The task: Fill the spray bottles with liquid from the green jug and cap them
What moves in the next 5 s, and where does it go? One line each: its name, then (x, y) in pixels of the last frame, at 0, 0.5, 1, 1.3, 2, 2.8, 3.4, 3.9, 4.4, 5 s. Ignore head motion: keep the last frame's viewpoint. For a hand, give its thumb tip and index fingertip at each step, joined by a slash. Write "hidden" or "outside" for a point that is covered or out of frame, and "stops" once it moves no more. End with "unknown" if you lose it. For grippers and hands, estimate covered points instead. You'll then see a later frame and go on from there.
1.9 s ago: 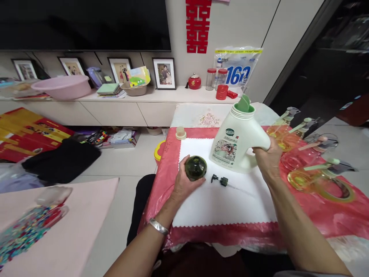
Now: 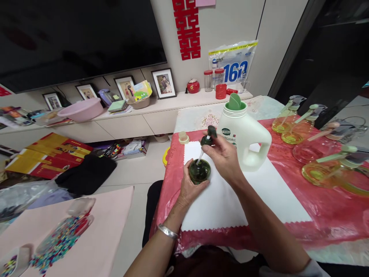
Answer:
black pump cap with tube: (209, 136) (197, 158) stops
left hand: (208, 181)/(192, 160) (209, 180)/(193, 161) (208, 180)/(193, 161) (205, 183)/(193, 161) (202, 166)/(197, 161) (195, 166)/(195, 161) (198, 165)/(196, 159) (200, 166)/(194, 160) (197, 166)/(196, 160) (200, 164)/(195, 164)
right hand: (203, 146)/(201, 135) (197, 166)/(195, 161) (197, 166)/(196, 158) (196, 165)/(195, 156) (197, 168)/(197, 157) (201, 166)/(199, 157) (203, 166)/(199, 155) (198, 168)/(199, 161) (203, 166)/(201, 152) (200, 167)/(198, 158)

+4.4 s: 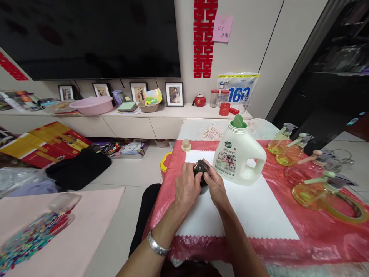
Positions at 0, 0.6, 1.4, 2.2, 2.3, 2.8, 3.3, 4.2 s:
dark green round bottle: (202, 178) (201, 179) (201, 178) (195, 178) (196, 177) (237, 185) (302, 207) (307, 208)
black pump cap with tube: (201, 165) (200, 166) (199, 167) (197, 165) (197, 165) (248, 171) (330, 197) (332, 198)
left hand: (197, 172)/(197, 167) (201, 170)/(196, 170) (200, 172)/(196, 168) (195, 180)/(191, 170) (191, 187)/(187, 174) (195, 209)/(194, 193) (194, 211)/(196, 195) (191, 210)/(195, 201)
right hand: (203, 172)/(202, 160) (201, 173)/(199, 165) (196, 174)/(199, 167) (191, 186)/(198, 165) (190, 188)/(198, 165) (227, 191)/(243, 171) (287, 203)/(316, 198) (311, 214)/(343, 214)

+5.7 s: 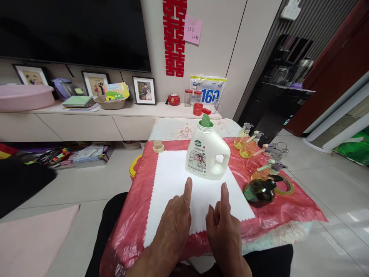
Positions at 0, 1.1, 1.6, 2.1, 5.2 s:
black pump cap with tube: (274, 181) (274, 181) (274, 181) (274, 181) (151, 165)
left hand: (182, 206)/(187, 182) (180, 209)/(184, 183) (183, 210)/(193, 185) (184, 215)/(195, 204) (155, 165)/(156, 163)
right hand: (213, 207)/(225, 185) (212, 210)/(223, 187) (208, 210)/(210, 186) (261, 195)/(292, 193) unknown

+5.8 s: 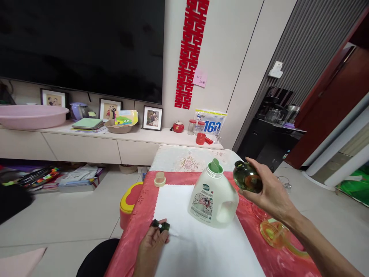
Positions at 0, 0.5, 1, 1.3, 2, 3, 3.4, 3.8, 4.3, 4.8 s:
dark green round bottle: (247, 178) (237, 170) (235, 168) (236, 167) (237, 167) (238, 166) (238, 165) (238, 164) stops
right hand: (242, 184)/(246, 159) (238, 177)/(231, 154) (241, 173)/(228, 153) (241, 172)/(229, 154) (242, 172)/(230, 154) (247, 171)/(230, 154) (247, 170)/(229, 154) (247, 169)/(229, 154) stops

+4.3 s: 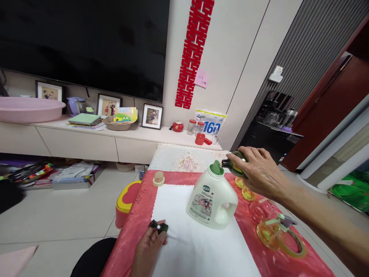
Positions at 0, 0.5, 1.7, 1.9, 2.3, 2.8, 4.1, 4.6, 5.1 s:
dark green round bottle: (238, 165) (238, 164) (233, 157) (233, 157) (232, 157) (235, 162) (199, 256) (193, 263) (190, 266)
black pump cap with tube: (159, 226) (159, 226) (159, 226) (158, 227) (159, 226) (159, 226) (170, 231) (175, 241) (175, 238)
left hand: (165, 229)/(162, 222) (165, 230)/(162, 222) (166, 230)/(163, 222) (166, 229)/(163, 222) (166, 229)/(163, 222) (165, 230)/(162, 223) (180, 240)/(176, 225) (185, 254)/(182, 235) (184, 254)/(179, 235)
right hand: (248, 170)/(229, 156) (248, 169)/(228, 157) (245, 161)/(223, 156) (244, 160)/(224, 156) (239, 158)/(223, 155) (246, 165)/(222, 156) (203, 272)/(195, 229) outside/(191, 231) outside/(190, 232)

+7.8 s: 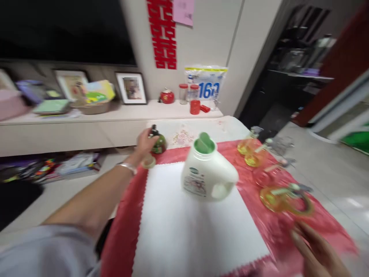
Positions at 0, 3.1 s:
dark green round bottle: (158, 143) (124, 154)
black pump cap with tube: (153, 130) (123, 133)

